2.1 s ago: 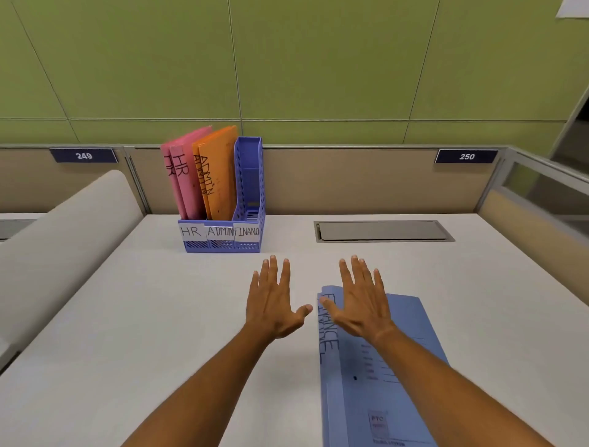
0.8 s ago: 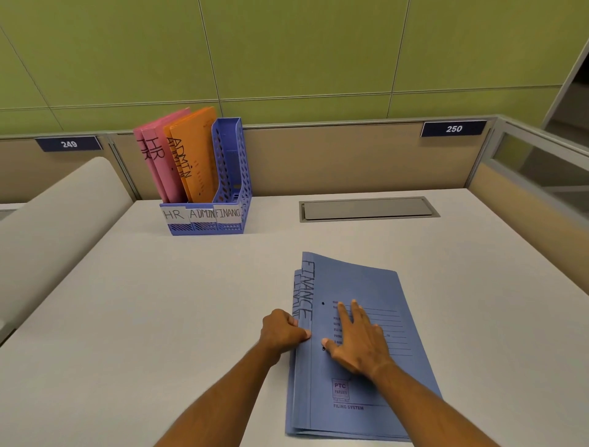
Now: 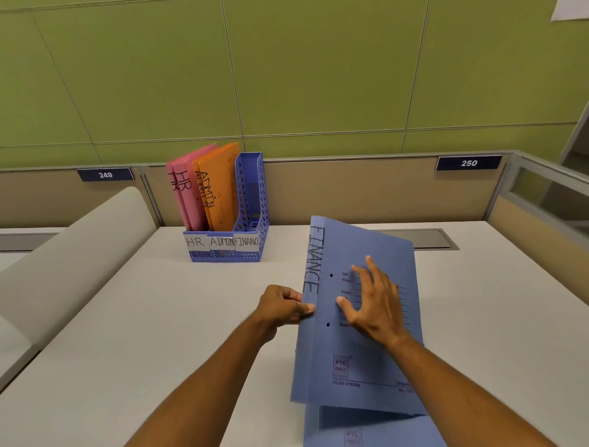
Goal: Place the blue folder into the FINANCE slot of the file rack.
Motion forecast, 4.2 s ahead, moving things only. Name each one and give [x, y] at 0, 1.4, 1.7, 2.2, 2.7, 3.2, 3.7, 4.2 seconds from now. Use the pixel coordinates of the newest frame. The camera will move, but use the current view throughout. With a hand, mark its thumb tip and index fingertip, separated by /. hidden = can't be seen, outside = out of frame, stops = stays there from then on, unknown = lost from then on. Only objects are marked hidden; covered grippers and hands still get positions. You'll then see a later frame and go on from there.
blue FINANCE folder: [359, 318] [191, 174] [189, 159] [210, 154] [220, 153] [218, 164] stops
left hand: [313, 305]/[305, 308] [181, 208]/[172, 205] [193, 200]/[181, 196] [217, 191]/[207, 188] [231, 190]/[222, 186] [229, 198]/[220, 195] stops
right hand: [338, 298]/[354, 270] [237, 130]/[235, 119] [231, 115]/[228, 107] [243, 109]/[238, 101] [246, 108]/[240, 100] [239, 126]/[233, 113] [235, 127]/[232, 115] [238, 119]/[234, 114]

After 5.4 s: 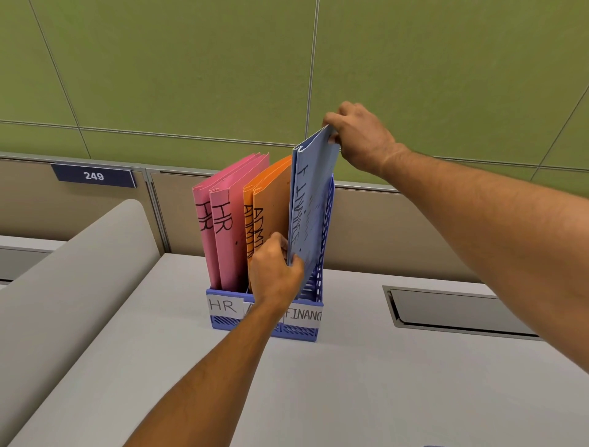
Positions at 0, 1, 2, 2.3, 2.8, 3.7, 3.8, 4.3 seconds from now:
blue FINANCE folder: [311, 207] [311, 197] [314, 187] [315, 188] [309, 152] [314, 167] [314, 172] [316, 183]
left hand: [299, 251]/[287, 247] [298, 250]/[288, 245] [299, 248]/[291, 247] [299, 248]/[292, 248] [300, 230]/[290, 231] [303, 237]/[292, 235] [302, 238]/[291, 235] [307, 245]/[297, 235]
right hand: [337, 134]/[331, 123] [340, 162]/[344, 154] [335, 192]/[334, 196] [334, 193]/[333, 197] [337, 193]/[336, 198] [346, 93]/[332, 64] [344, 92]/[333, 79] [351, 84]/[337, 81]

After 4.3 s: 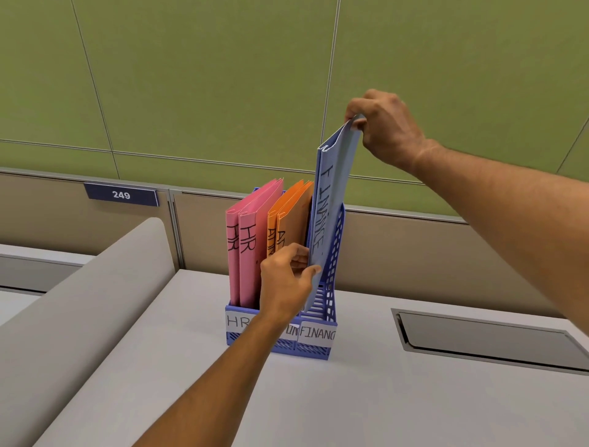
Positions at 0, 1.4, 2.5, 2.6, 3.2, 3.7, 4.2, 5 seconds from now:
blue FINANCE folder: [329, 207] [324, 240] [323, 255] stops
left hand: [320, 265]/[312, 255] [325, 274]/[302, 240] [341, 310]/[303, 245] [350, 328]/[310, 257] outside/[424, 401] outside outside outside
right hand: [363, 122]/[350, 119] [341, 206]/[336, 174] [352, 278]/[371, 226] [366, 299]/[385, 243] outside/[522, 419] outside outside outside

